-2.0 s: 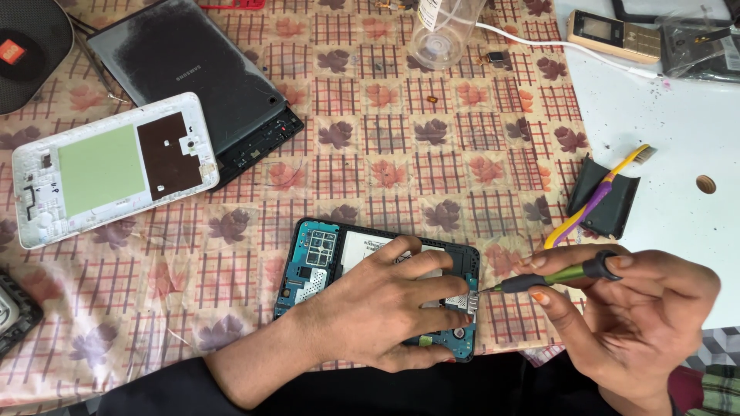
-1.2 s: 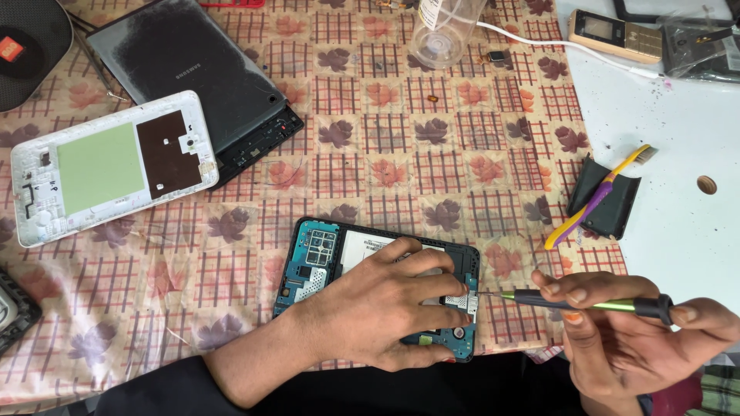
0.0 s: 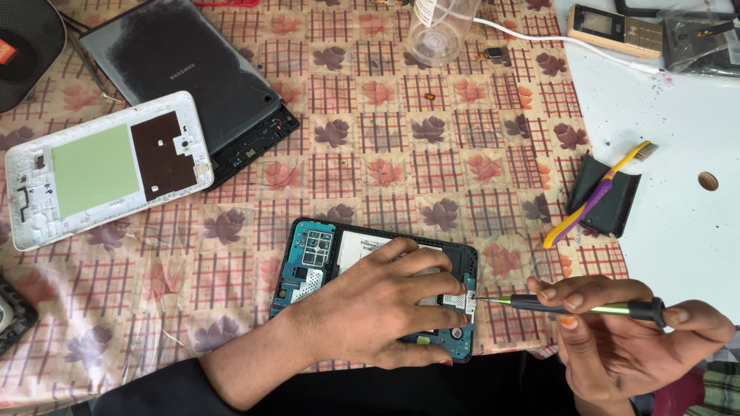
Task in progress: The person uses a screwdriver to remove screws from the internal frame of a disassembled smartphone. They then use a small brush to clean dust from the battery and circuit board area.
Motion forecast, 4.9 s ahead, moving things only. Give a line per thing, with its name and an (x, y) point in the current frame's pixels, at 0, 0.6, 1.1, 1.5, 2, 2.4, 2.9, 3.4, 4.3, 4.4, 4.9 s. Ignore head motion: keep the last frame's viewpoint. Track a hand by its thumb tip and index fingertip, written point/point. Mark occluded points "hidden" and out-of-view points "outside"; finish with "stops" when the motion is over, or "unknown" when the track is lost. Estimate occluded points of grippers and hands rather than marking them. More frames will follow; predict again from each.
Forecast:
green and black precision screwdriver: (578, 305) (576, 302) (578, 301) (565, 300) (541, 279) (524, 280) (533, 287) (618, 289) (563, 237) (572, 236) (567, 206)
yellow and purple toothbrush: (598, 194) (598, 194) (598, 194) (598, 194) (598, 194) (598, 194) (598, 194) (598, 194) (598, 194) (602, 189) (579, 120)
opened phone with teal circuit board and white battery: (375, 289) (374, 289) (375, 289) (375, 288) (374, 285) (372, 284) (378, 283) (380, 285) (387, 275) stops
left hand: (446, 368)/(458, 326) (446, 369)/(457, 325) (447, 367)/(458, 325) (444, 367)/(456, 325) (443, 372)/(456, 323) (436, 368)/(451, 318) (444, 367)/(457, 317) (451, 342)/(464, 294) (430, 334)/(450, 261) (427, 329)/(449, 260) (401, 259)/(413, 228)
right hand: (568, 305)/(615, 296) (569, 309)/(639, 304) (572, 306)/(628, 297) (562, 312)/(627, 298) (501, 282)/(582, 252) (487, 271)/(560, 251) (498, 292)/(539, 272) (572, 279)/(644, 276) (534, 231)/(550, 211) (546, 233)/(569, 211) (546, 196)/(567, 189)

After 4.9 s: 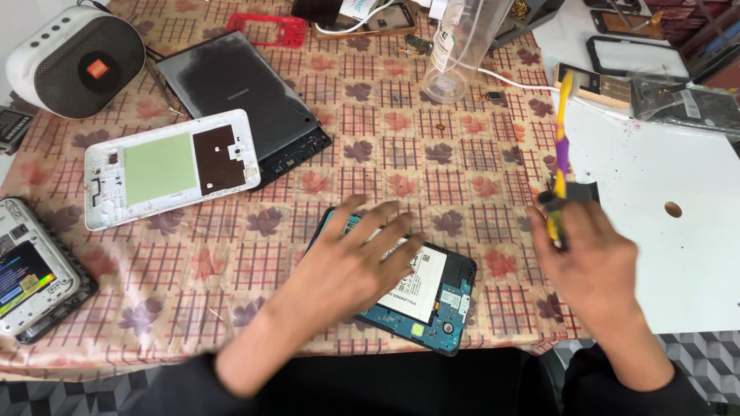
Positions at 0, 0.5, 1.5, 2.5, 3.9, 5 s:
green and black precision screwdriver: (553, 224) (447, 166) stops
yellow and purple toothbrush: (562, 150) (514, 148) (531, 344) (536, 350) (517, 328) (540, 330)
left hand: (405, 267)/(418, 238) (456, 368)/(454, 344) (444, 366)/(445, 343) (443, 361)/(418, 313) (438, 362)/(431, 346) (435, 360)/(429, 340)
right hand: (536, 219)/(554, 213) (525, 207)/(536, 178) (597, 398)/(584, 360) (583, 381)/(571, 361) (601, 381)/(591, 360) (604, 379)/(591, 361)

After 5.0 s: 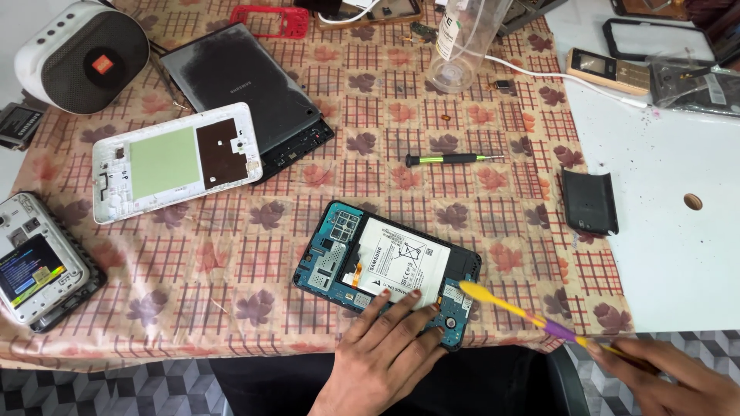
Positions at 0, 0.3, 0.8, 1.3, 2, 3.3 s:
yellow and purple toothbrush: (549, 326) (532, 346) (540, 333) (558, 319) (529, 375) (530, 359)
left hand: (440, 355)/(434, 335) (436, 355)/(431, 334) (436, 348)/(426, 326) (441, 351)/(431, 326) (432, 342)/(422, 325) (429, 349)/(418, 330)
right hand: (616, 377)/(602, 358) (594, 390)/(588, 368) (574, 376)/(576, 351) (587, 366)/(581, 329) (580, 397)/(562, 376) (582, 384)/(560, 364)

